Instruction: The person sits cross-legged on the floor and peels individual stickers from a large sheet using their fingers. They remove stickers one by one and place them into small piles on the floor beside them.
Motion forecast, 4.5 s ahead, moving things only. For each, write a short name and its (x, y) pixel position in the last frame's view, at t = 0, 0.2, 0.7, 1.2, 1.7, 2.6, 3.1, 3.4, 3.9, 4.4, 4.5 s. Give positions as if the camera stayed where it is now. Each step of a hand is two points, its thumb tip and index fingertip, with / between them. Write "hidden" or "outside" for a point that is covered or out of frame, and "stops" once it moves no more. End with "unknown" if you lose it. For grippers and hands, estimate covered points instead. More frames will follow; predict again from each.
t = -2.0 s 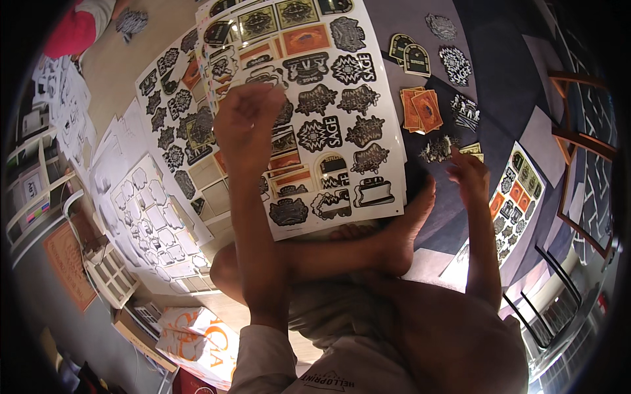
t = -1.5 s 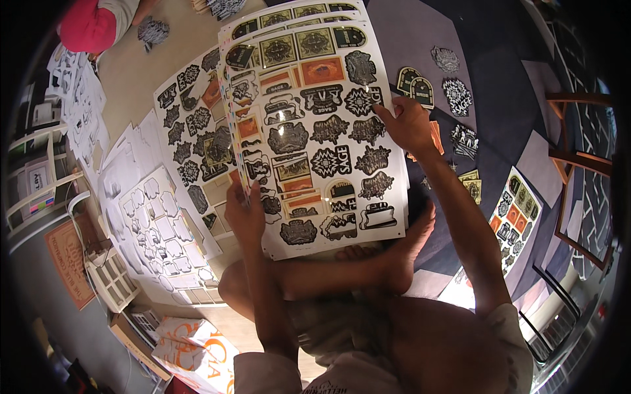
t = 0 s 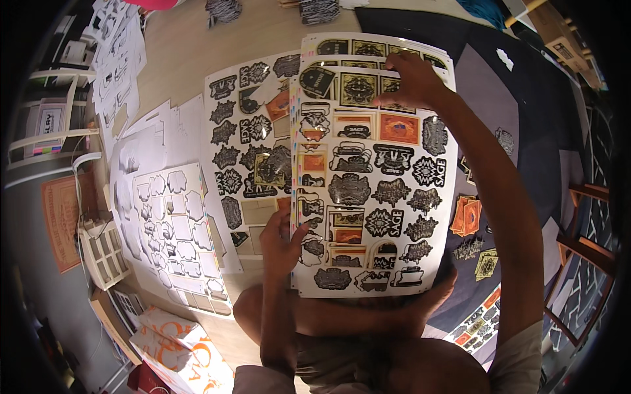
black and gold arch sticker: (317, 81) (317, 81) (317, 81) (325, 85) (323, 74) (316, 82) (320, 82) (339, 60) (480, 168) hidden hidden
left hand: (307, 225)/(294, 206) (307, 227)/(294, 209) (311, 226)/(297, 207) (304, 94)/(303, 94) (302, 78)/(312, 77) (304, 81)/(314, 80) (318, 97)/(316, 91) (312, 114)/(307, 98) (299, 83)/(308, 84) (324, 100)/(318, 99) (322, 98)/(316, 98)
right hand: (377, 104)/(390, 65) (359, 98)/(377, 65) (326, 83)/(341, 66) (331, 76)/(342, 65) (324, 57)/(321, 52) (340, 75)/(342, 58) (320, 96)/(338, 93) (338, 74)/(339, 68) (483, 174)/(485, 167) (408, 82)/(416, 62) (372, 59)/(375, 42)

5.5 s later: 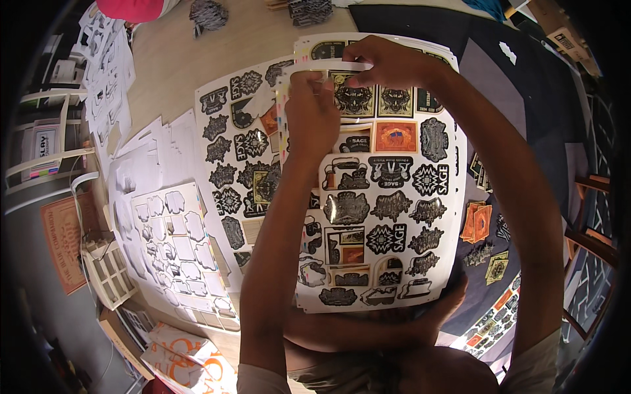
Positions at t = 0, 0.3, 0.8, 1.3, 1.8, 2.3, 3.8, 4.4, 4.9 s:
large white printed sticker sheets: (367, 191) (368, 203) (364, 200) (366, 202) (360, 202) (357, 205) (362, 210) stops
square gold and black stickers: (354, 96) (356, 96) (354, 100) (369, 95) (354, 98) (352, 104) (398, 160) (404, 190) (497, 263)
left hand: (328, 84)/(318, 80) (328, 86)/(322, 81) (328, 90)/(323, 78) (343, 79)/(337, 77) (331, 83)/(324, 81) (331, 93)/(327, 90) (389, 170)/(390, 156) (398, 196)/(401, 187) (393, 258)/(394, 244)
right hand: (348, 86)/(346, 63) (351, 85)/(339, 73) (349, 84)/(354, 79) (368, 79)/(361, 80) (354, 78)/(358, 63) (341, 117)/(365, 91) (413, 162)/(412, 150) (420, 191)/(416, 181) (506, 267)/(507, 260)

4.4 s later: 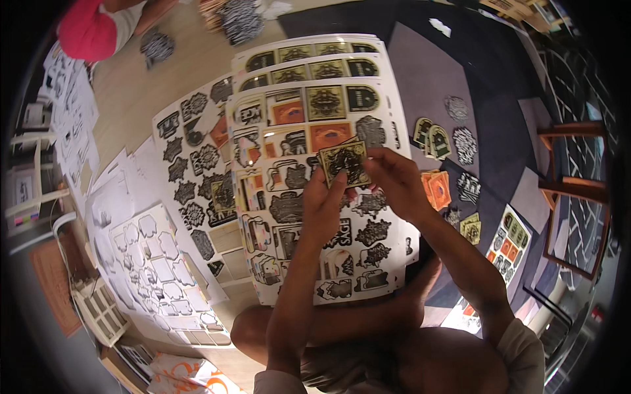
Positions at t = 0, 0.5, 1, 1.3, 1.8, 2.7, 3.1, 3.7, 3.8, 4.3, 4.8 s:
square gold and black stickers: (344, 164) (474, 226) stops
square gold and black stickers: (324, 102) (324, 102) (324, 102) (324, 102) (329, 103) (326, 104) (326, 102) (325, 108) (325, 104) (396, 95) (474, 223)
left hand: (344, 174)/(347, 165) (356, 236)/(354, 222) (309, 178)/(305, 174) (310, 182)/(307, 177) (303, 95)/(303, 111) (293, 84)/(302, 87) (291, 84)/(303, 86) (292, 86)/(307, 96) (296, 87)/(308, 96) (297, 100)/(303, 103) (291, 99)/(291, 99)
right hand: (364, 164)/(360, 157) (483, 227)/(483, 220) (362, 108)/(368, 89) (320, 98)/(329, 80) (320, 84)/(328, 84) (316, 84)/(326, 84) (313, 80)/(318, 84) (319, 117)/(312, 88) (321, 114)/(320, 86) (409, 91)/(392, 80) (480, 221)/(479, 210)

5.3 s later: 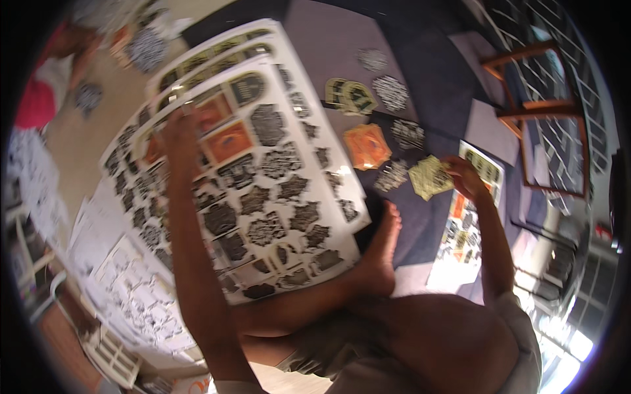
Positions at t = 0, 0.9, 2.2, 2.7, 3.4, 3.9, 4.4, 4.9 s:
black and gold arch sticker: (247, 88) (245, 87) (245, 92) (248, 92) (244, 92) (265, 77) (368, 94) (348, 95)
left hand: (194, 109)/(199, 108) (218, 95)/(219, 96) (214, 80)/(229, 82) (241, 89)/(241, 86) (239, 88)/(241, 83) (220, 86)/(238, 91) (239, 107)/(234, 102) (237, 117)/(234, 117)
right hand: (448, 165)/(443, 158) (256, 83)/(253, 85) (265, 70)/(253, 77) (266, 59)/(270, 67) (250, 101)/(268, 81) (255, 77)/(261, 85) (365, 91)/(368, 89) (276, 113)/(276, 111)

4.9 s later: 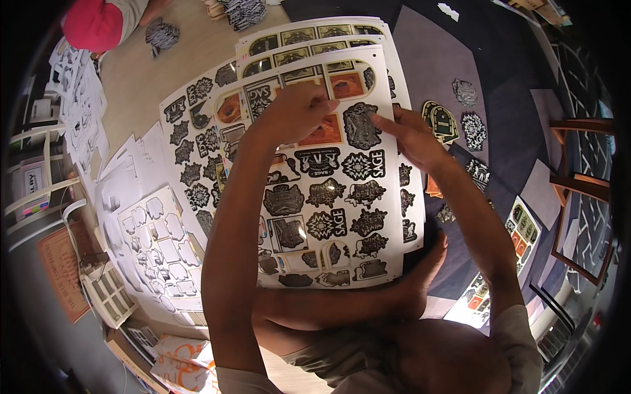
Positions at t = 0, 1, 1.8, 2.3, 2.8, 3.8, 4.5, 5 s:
large white printed sticker sheets: (306, 181) (304, 190) (304, 193) (304, 193) (301, 193) (303, 191) (309, 183) (310, 183)
orange rectangular sticker: (321, 131) (321, 131) (321, 131) (321, 131) (301, 142) (301, 144) (317, 126) (349, 135)
left hand: (334, 106)/(328, 105) (334, 133)/(322, 134) (321, 149)/(315, 142) (319, 149)/(315, 140) (319, 148)/(312, 142) (328, 110)/(302, 130) (308, 109)/(293, 94) (319, 150)/(288, 121)
right hand: (375, 117)/(370, 112) (360, 123)/(357, 119) (358, 127)/(356, 127) (357, 127)/(354, 122) (352, 138)/(355, 133) (322, 155)/(328, 162) (330, 138)/(332, 147) (362, 144)/(360, 153)

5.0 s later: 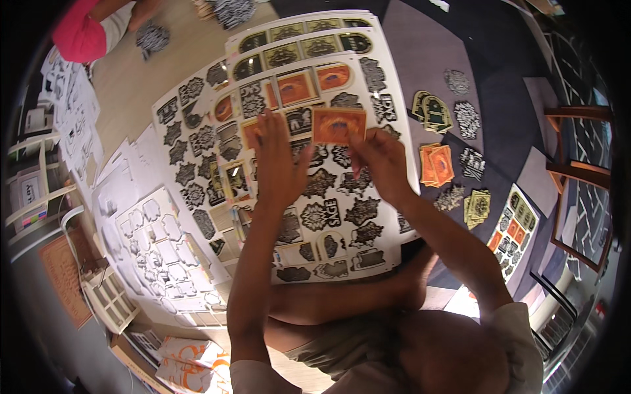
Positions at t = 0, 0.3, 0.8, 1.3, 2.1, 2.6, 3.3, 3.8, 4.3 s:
large white printed sticker sheets: (304, 177) (299, 177) (299, 177) (300, 174) (298, 171) (299, 171) (297, 173) stops
orange rectangular sticker: (338, 125) (367, 175) (452, 165) (452, 155) (452, 155) (452, 155) (452, 155) hidden hidden
gray ornate sticker: (346, 102) (346, 102) (346, 102) (346, 102) (346, 102) (349, 116) (349, 116) (340, 114) (340, 115)
left hand: (311, 143)/(279, 116) (346, 173)/(347, 164) (331, 163)/(323, 152) (325, 104)/(321, 108) (329, 97)/(326, 111) (326, 101)/(337, 114) (328, 105)/(330, 116) (318, 101)/(323, 114) (339, 117)/(327, 126)
right hand: (353, 135)/(353, 144) (376, 183)/(372, 182) (461, 170)/(455, 166) (376, 109)/(381, 109) (366, 93)/(361, 91) (359, 98)/(346, 98) (346, 113)/(344, 101) (348, 109)/(337, 102) (351, 90)/(342, 93)

